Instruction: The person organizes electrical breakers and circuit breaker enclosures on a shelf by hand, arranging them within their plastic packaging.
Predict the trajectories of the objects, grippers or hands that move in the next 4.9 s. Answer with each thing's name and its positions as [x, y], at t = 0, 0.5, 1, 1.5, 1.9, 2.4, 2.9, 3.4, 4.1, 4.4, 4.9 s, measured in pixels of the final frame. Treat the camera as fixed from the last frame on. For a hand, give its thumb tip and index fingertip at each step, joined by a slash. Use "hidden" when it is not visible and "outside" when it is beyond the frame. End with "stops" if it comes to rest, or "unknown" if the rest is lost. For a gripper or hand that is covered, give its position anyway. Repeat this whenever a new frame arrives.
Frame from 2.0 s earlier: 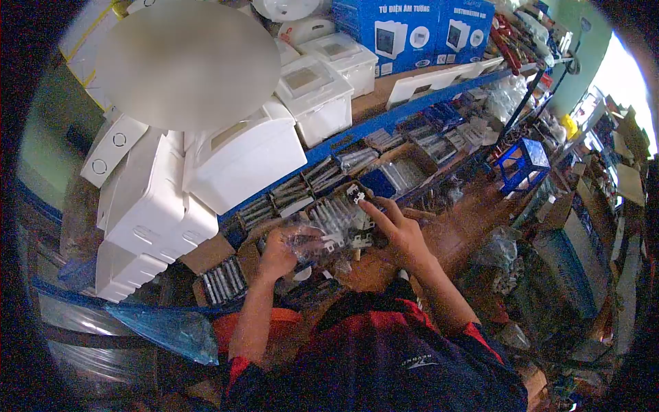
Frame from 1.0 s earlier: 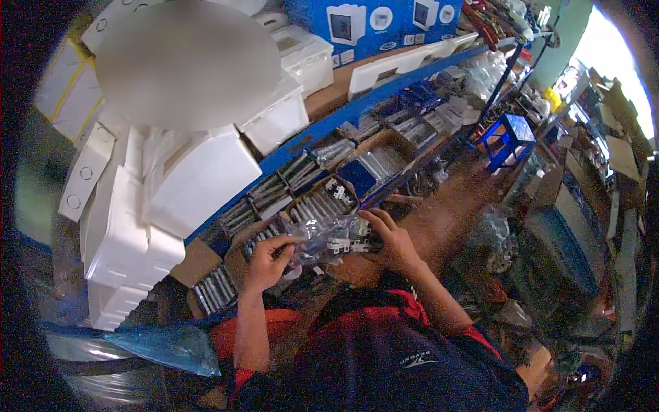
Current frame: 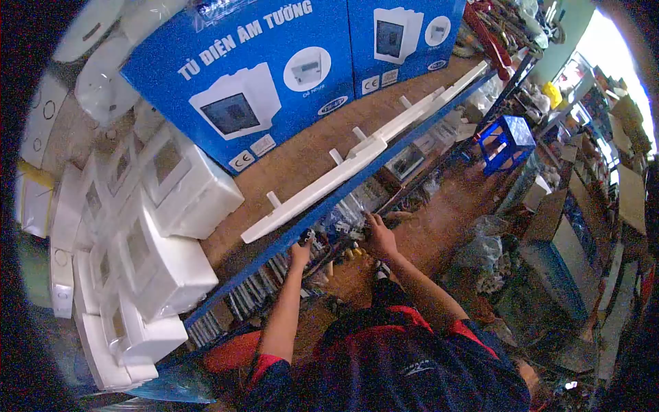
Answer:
clear plastic bag of white breakers: [345, 220] [332, 224] [326, 227] stops
small white circuit breaker: [308, 238] [292, 261] [314, 308] [302, 347] [308, 348] [311, 342] [315, 349] [308, 358] [312, 348] [314, 358] [308, 326]
left hand: [315, 240]/[301, 239] [298, 260]/[288, 257] [319, 308]/[318, 291] [306, 348]/[305, 332] [311, 356]/[309, 339] [315, 352]/[309, 335] [311, 352]/[313, 332] [297, 352]/[313, 336] [319, 347]/[312, 329] [322, 358]/[320, 338] [313, 337]/[306, 321]
right hand: [363, 241]/[367, 212] [351, 236]/[348, 207] [329, 290]/[332, 272] [301, 333]/[302, 320] [312, 333]/[314, 322] [323, 326]/[326, 315] [328, 325]/[333, 319] [312, 345]/[311, 338] [310, 342]/[320, 334] [324, 352]/[315, 334] [310, 350]/[304, 327]

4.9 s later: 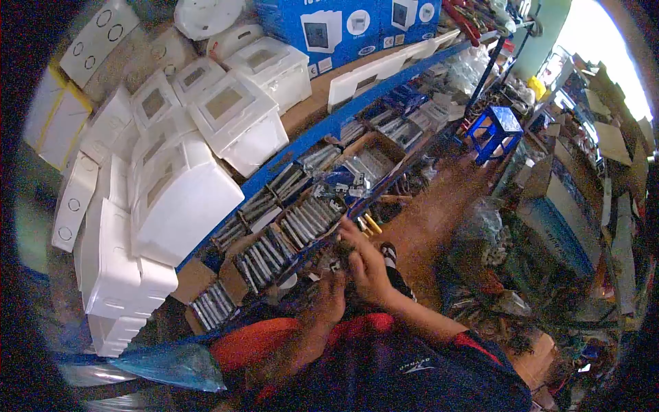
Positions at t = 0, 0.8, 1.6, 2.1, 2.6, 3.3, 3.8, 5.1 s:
clear plastic bag of white breakers: [343, 185] [344, 187] [333, 193] [315, 216] [302, 228] [301, 238] [305, 251] [278, 229]
small white circuit breaker: [336, 266] [308, 256] [282, 229] [280, 213] [268, 233] [274, 243] [282, 245] hidden
left hand: [340, 279]/[331, 266] [314, 257]/[307, 256] [282, 232]/[279, 232] [281, 223]/[274, 206] [258, 233]/[265, 225] [276, 253]/[270, 228] [286, 253]/[277, 233] [243, 248]/[235, 229]
right hand: [351, 255]/[344, 231] [362, 197]/[373, 176] [350, 211]/[356, 179] [334, 240]/[341, 199] [331, 248]/[327, 208] [337, 252]/[323, 219] [338, 270]/[323, 238] [327, 233]/[287, 213]

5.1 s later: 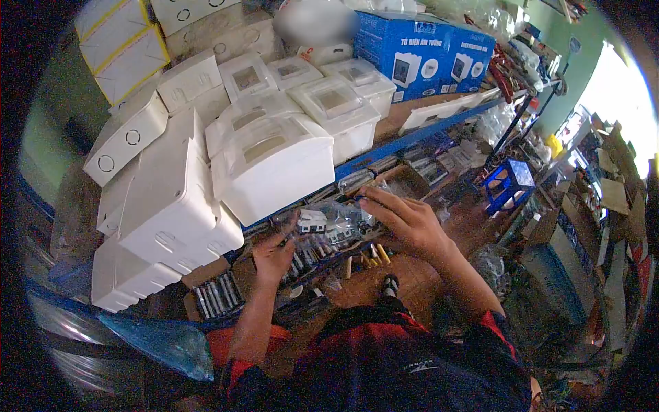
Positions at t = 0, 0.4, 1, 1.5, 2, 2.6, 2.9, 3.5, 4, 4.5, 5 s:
clear plastic bag of white breakers: [332, 224] [331, 223] [334, 223] [331, 230] [332, 233] [332, 232] [339, 232] [343, 241] [344, 245] [344, 247] [350, 249]
left hand: [291, 236]/[291, 215] [291, 229]/[290, 214] [302, 237]/[304, 214] [307, 241]/[296, 223] [319, 246]/[303, 218] [308, 243]/[302, 220] [308, 244]/[297, 235] [331, 255]/[328, 216] [330, 256]/[328, 230] [332, 257]/[335, 231] [336, 258]/[338, 239]
right hand: [386, 228]/[364, 202] [380, 237]/[363, 204] [379, 245]/[367, 204] [382, 249]/[369, 210] [375, 255]/[366, 220] [374, 251]/[370, 211] [377, 253]/[370, 210] [382, 261]/[370, 220] [380, 266]/[366, 222] [382, 263]/[356, 247] [392, 267]/[362, 254]

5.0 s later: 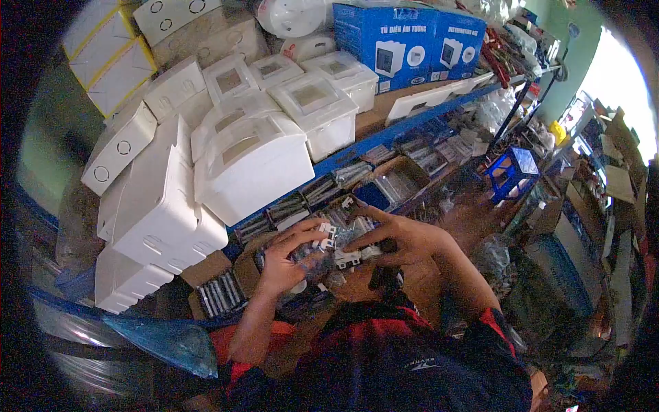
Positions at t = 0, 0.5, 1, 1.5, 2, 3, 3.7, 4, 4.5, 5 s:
left hand: [324, 254]/[325, 235] [327, 255]/[327, 237] [314, 252]/[312, 237] [304, 252]/[304, 243] [275, 247]/[286, 218] [316, 246]/[313, 240] [321, 250]/[318, 245] [320, 249]/[312, 248] [332, 251]/[320, 237] [333, 251]/[319, 239]
right hand: [382, 262]/[349, 250] [385, 262]/[353, 252] [370, 255]/[356, 200] [365, 260]/[347, 209] [370, 254]/[350, 207] [365, 252]/[347, 216] [356, 264]/[342, 228] [359, 261]/[349, 223] [355, 267]/[347, 225] [348, 264]/[351, 233]

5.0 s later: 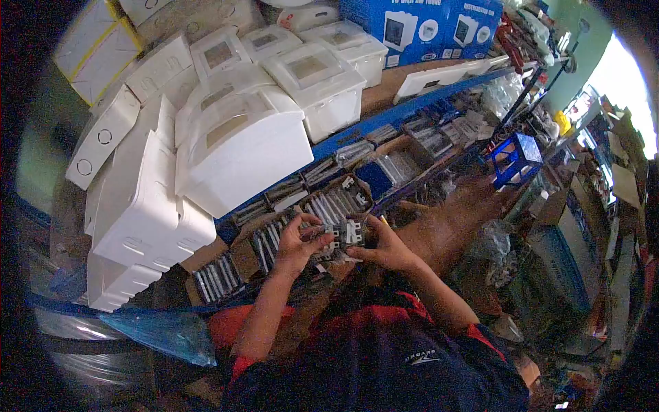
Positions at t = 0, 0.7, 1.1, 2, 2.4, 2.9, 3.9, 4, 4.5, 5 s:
clear plastic bag of white breakers: [339, 239] [346, 244] [349, 247] [354, 236] [353, 232] [358, 247] [353, 235] [355, 238] [377, 232] [397, 221]
left hand: [333, 238]/[317, 224] [338, 258]/[331, 232] [345, 261]/[339, 235] [340, 246]/[329, 238] [339, 244]/[325, 239] [349, 266]/[350, 234] [348, 253]/[332, 225] [346, 256]/[332, 229] [380, 248]/[363, 224] [391, 237]/[375, 230]
right hand: [349, 253]/[352, 218] [355, 259]/[358, 234] [359, 264]/[357, 248] [362, 254]/[361, 240] [357, 245]/[363, 234] [363, 266]/[366, 256] [362, 241]/[364, 236] [361, 249]/[367, 240] [388, 242]/[387, 228] [412, 230]/[404, 218]

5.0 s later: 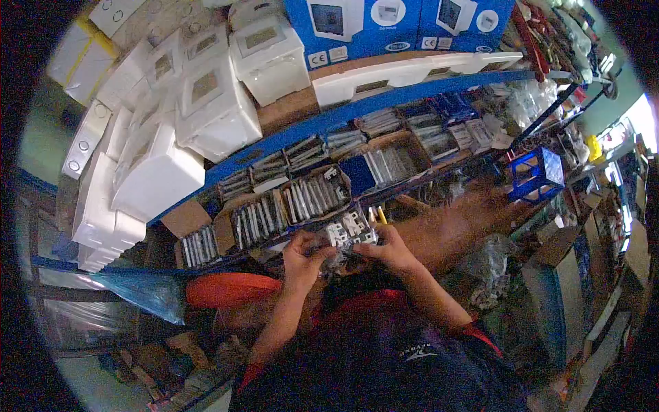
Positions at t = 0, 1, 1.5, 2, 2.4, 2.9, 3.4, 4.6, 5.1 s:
clear plastic bag of white breakers: [345, 234] [352, 230] [347, 233] [346, 211] [348, 201] [377, 202] [369, 214] [371, 220] [352, 223]
left hand: [334, 250]/[321, 239] [314, 237]/[309, 238] [317, 227]/[314, 224] [312, 210]/[307, 198] [341, 221]/[336, 213] [361, 228]/[355, 218] [361, 240]/[351, 220] [332, 235]/[331, 233] [338, 253]/[332, 236]
right hand: [355, 249]/[356, 231] [375, 240]/[372, 228] [368, 245]/[363, 231] [367, 232]/[354, 228] [370, 234]/[362, 223] [379, 224]/[375, 216] [388, 215]/[388, 210] [379, 249]/[376, 229] [354, 258]/[353, 242]

